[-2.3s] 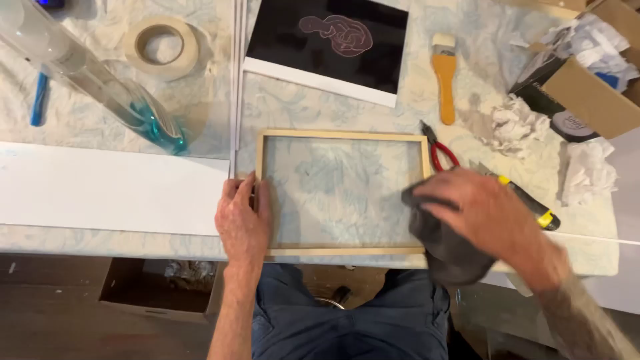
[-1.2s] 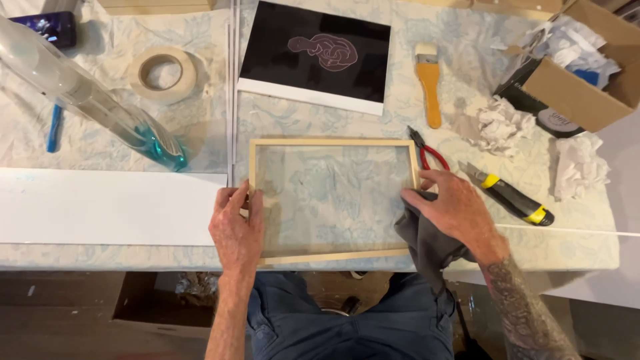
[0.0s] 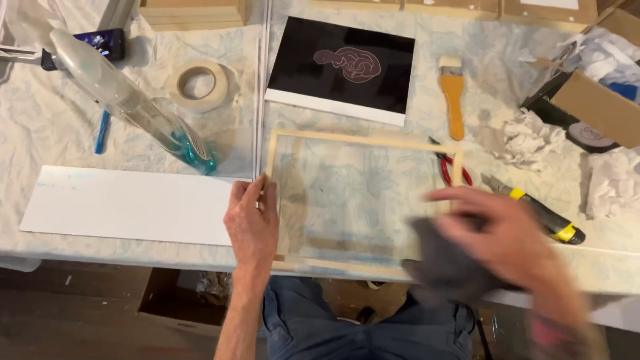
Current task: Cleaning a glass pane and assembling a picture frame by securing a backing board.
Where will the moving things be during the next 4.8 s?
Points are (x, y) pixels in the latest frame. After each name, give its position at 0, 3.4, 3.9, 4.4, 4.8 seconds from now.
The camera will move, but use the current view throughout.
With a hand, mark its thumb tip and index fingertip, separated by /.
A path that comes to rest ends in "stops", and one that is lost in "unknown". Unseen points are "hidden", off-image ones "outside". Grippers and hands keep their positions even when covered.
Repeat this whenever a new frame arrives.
light wooden picture frame: (365, 205) hidden hidden (87, 205) (87, 205)
dark grey cloth: (450, 262) outside (577, 208) stops
crumpled white paper towel: (612, 182) (612, 182) (625, 167) (547, 218) (289, 262)
right hand: (440, 223)/(425, 204) outside (610, 168)/(622, 158) (566, 211)/(547, 214) (316, 301)/(299, 268)

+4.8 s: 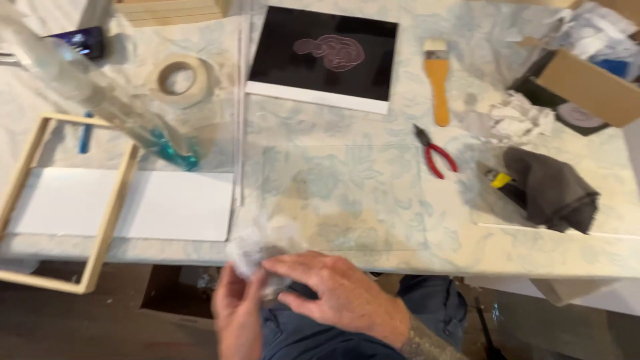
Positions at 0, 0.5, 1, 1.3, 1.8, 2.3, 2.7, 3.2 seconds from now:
clear glass pane: (340, 198) (340, 198) (340, 198) (340, 198) (334, 190) (334, 212) (333, 228) (334, 235)
crumpled white paper towel: (265, 250) (181, 274) (205, 256) (218, 225) (276, 305) (317, 291) (263, 289) (273, 285)
crumpled white paper towel: (520, 117) (519, 109) (492, 156) (443, 201) (348, 126) (323, 149) (316, 167) (312, 178)
left hand: (257, 275)/(247, 261) (178, 271)/(160, 276) (206, 274)/(179, 265) (238, 251)/(223, 245) (279, 310)/(271, 300) (300, 292)/(292, 289) (250, 302)/(252, 286) (260, 286)/(268, 280)
right hand: (287, 286)/(270, 255) (522, 119)/(516, 108) (499, 154)/(513, 152) (434, 207)/(444, 202) (356, 142)/(350, 137) (326, 162)/(335, 165) (319, 187)/(325, 182) (320, 198)/(323, 193)

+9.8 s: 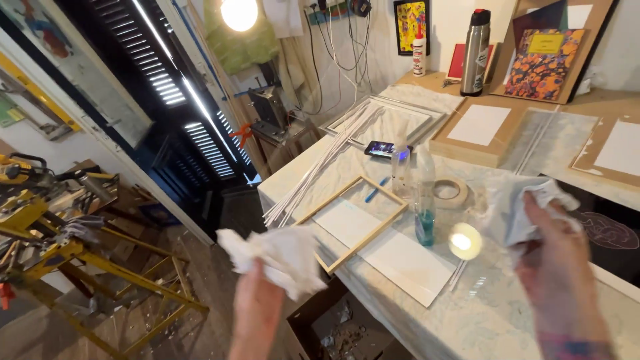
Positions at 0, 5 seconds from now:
clear glass pane: (410, 225) (350, 227)
crumpled white paper towel: (275, 257) (300, 299)
crumpled white paper towel: (530, 210) (454, 273)
left hand: (259, 261)/(271, 241) (317, 306)/(314, 305)
right hand: (525, 199)/(532, 193) (444, 285)/(441, 259)

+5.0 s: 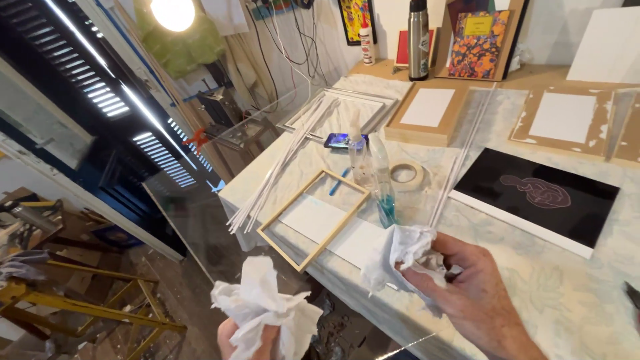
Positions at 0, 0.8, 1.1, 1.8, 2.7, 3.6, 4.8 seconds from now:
clear glass pane: (305, 225) (391, 340) outside outside outside outside outside
crumpled white paper towel: (265, 305) (334, 304) (418, 345) (412, 347) outside outside outside
crumpled white paper towel: (405, 258) outside outside (457, 355) outside outside (478, 302)
left hand: (282, 309)/(280, 308) (324, 283)/(329, 288) (387, 333)/(383, 321) (396, 347)/(401, 333) (382, 349)/(385, 333) (367, 345)/(371, 331) (402, 349)/(407, 330)
right hand: (397, 271)/(393, 246) outside outside outside/(455, 358) outside outside (476, 306)/(471, 309)

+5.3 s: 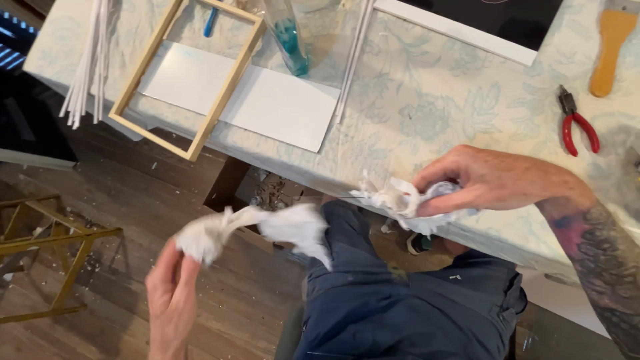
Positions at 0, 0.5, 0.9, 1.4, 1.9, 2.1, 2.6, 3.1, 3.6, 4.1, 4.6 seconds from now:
clear glass pane: (300, 270) (367, 246) (340, 286) (340, 308) (337, 301) (330, 301) (339, 303) (329, 304) (331, 298) (349, 301) (334, 283)
crumpled white paper towel: (250, 230) (278, 269) (317, 222) (356, 265) (350, 273) (345, 270) (349, 274) (346, 268) (348, 265) (361, 269) (266, 237)
crumpled white paper towel: (412, 202) (478, 195) (422, 294) (424, 308) (410, 283) (403, 283) (417, 222) (415, 325) (406, 280) (431, 236) (418, 263)
left hand: (205, 250)/(213, 227) (246, 265)/(260, 252) (296, 231)/(300, 228) (338, 266)/(342, 264) (330, 269)/(336, 262) (327, 271)/(333, 258) (334, 271)/(340, 256) (331, 269)/(335, 253) (330, 268)/(336, 254) (340, 268)/(351, 261) (228, 264)/(230, 237)
right hand: (420, 214)/(404, 218) (493, 204)/(485, 199) (430, 301)/(429, 287) (419, 315)/(422, 307) (401, 282)/(409, 287) (405, 295)/(406, 293) (429, 213)/(433, 225) (419, 336)/(413, 330) (407, 297)/(404, 291) (446, 265)/(433, 252) (419, 271)/(402, 269)

